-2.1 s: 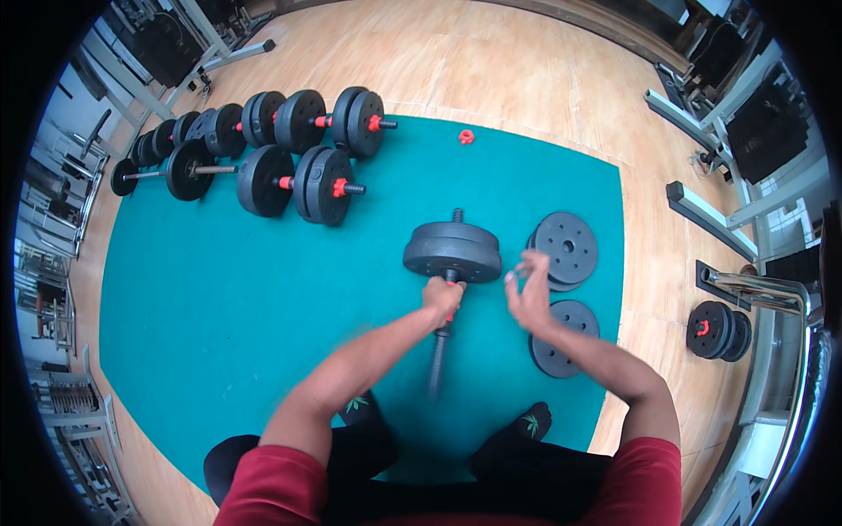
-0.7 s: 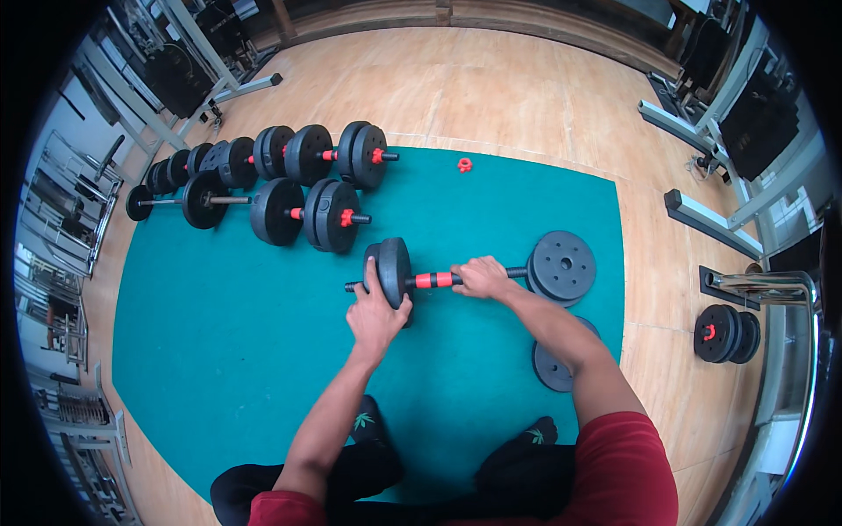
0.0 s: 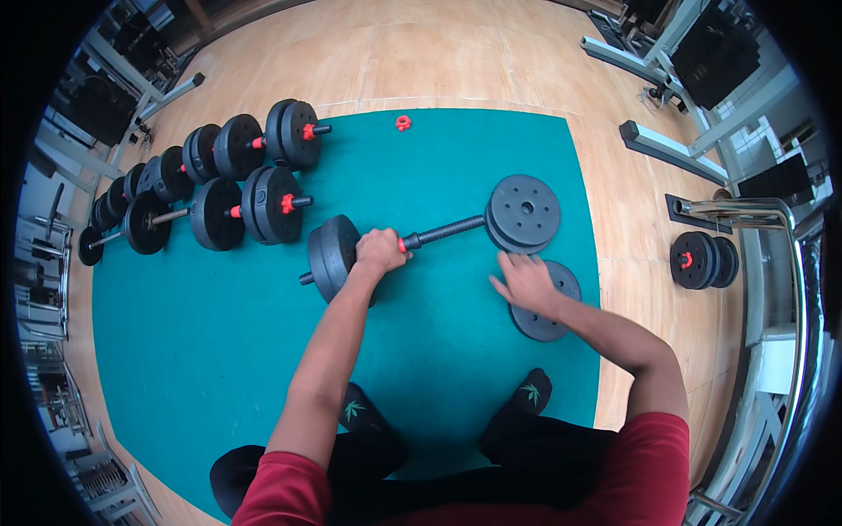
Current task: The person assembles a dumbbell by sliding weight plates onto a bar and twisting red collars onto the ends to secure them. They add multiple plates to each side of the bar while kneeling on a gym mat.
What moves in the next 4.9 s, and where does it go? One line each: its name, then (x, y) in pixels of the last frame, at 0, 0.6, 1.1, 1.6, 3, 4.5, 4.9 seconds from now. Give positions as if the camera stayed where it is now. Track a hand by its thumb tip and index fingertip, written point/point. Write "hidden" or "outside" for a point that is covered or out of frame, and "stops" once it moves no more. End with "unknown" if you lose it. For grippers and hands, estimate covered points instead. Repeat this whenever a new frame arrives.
grey weight plate: (546, 301) (545, 300) (510, 264) (480, 242) (430, 248) stops
grey weight plate: (525, 209) (525, 209) (525, 209) (525, 209) (527, 201) (449, 244) (450, 242)
grey weight plate: (513, 246) (513, 246) (513, 246) (513, 246) (513, 246) (527, 209) (549, 193)
right hand: (498, 286)/(506, 259) (521, 338)/(529, 290) (513, 258)/(512, 242) (476, 239)/(485, 211) (541, 197)/(534, 189) (512, 247)/(511, 210) (535, 227)/(531, 192)

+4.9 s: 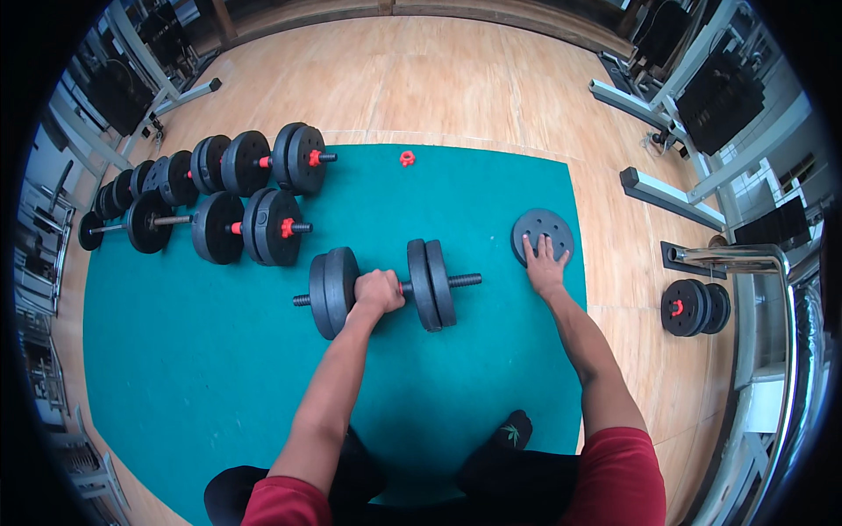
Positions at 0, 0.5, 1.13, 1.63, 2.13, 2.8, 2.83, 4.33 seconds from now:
red screw collar: (407, 159) (407, 159) (407, 159) (407, 159) (408, 170) (415, 182) (417, 184) (474, 259)
right hand: (526, 271)/(524, 236) (455, 290)/(452, 271) (457, 266)/(450, 259) (418, 191)/(416, 162) (408, 187)/(412, 167) (408, 195)/(421, 180) (412, 194)/(426, 182) (483, 240)/(478, 268)

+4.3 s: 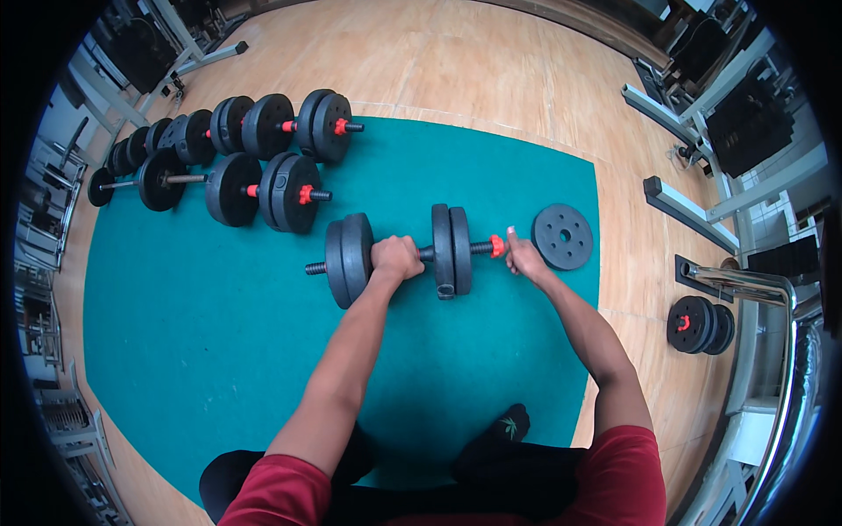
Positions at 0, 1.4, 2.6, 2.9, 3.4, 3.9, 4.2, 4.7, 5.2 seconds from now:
red screw collar: (497, 246) (485, 250) (482, 251) (478, 250) stops
right hand: (508, 229)/(498, 256) (513, 260)/(496, 243) (495, 249)/(485, 239) (513, 215)/(497, 233) (487, 225)/(485, 246) (488, 258)/(474, 242) (486, 266)/(475, 241) (470, 261)/(471, 251) (479, 262)/(479, 247)

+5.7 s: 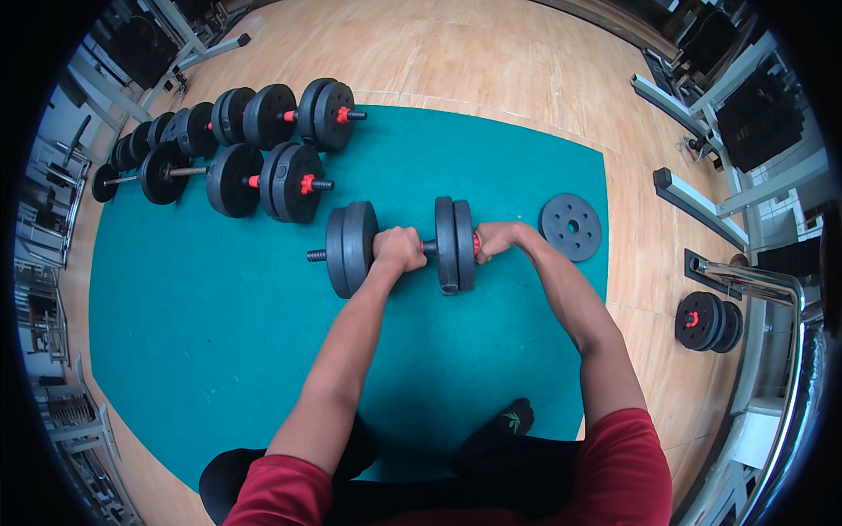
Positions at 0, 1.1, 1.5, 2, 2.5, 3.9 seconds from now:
right hand: (479, 264)/(476, 256) (479, 265)/(477, 259) (485, 254)/(476, 229) (478, 245)/(478, 235) (480, 261)/(477, 255) (481, 255)/(481, 250)

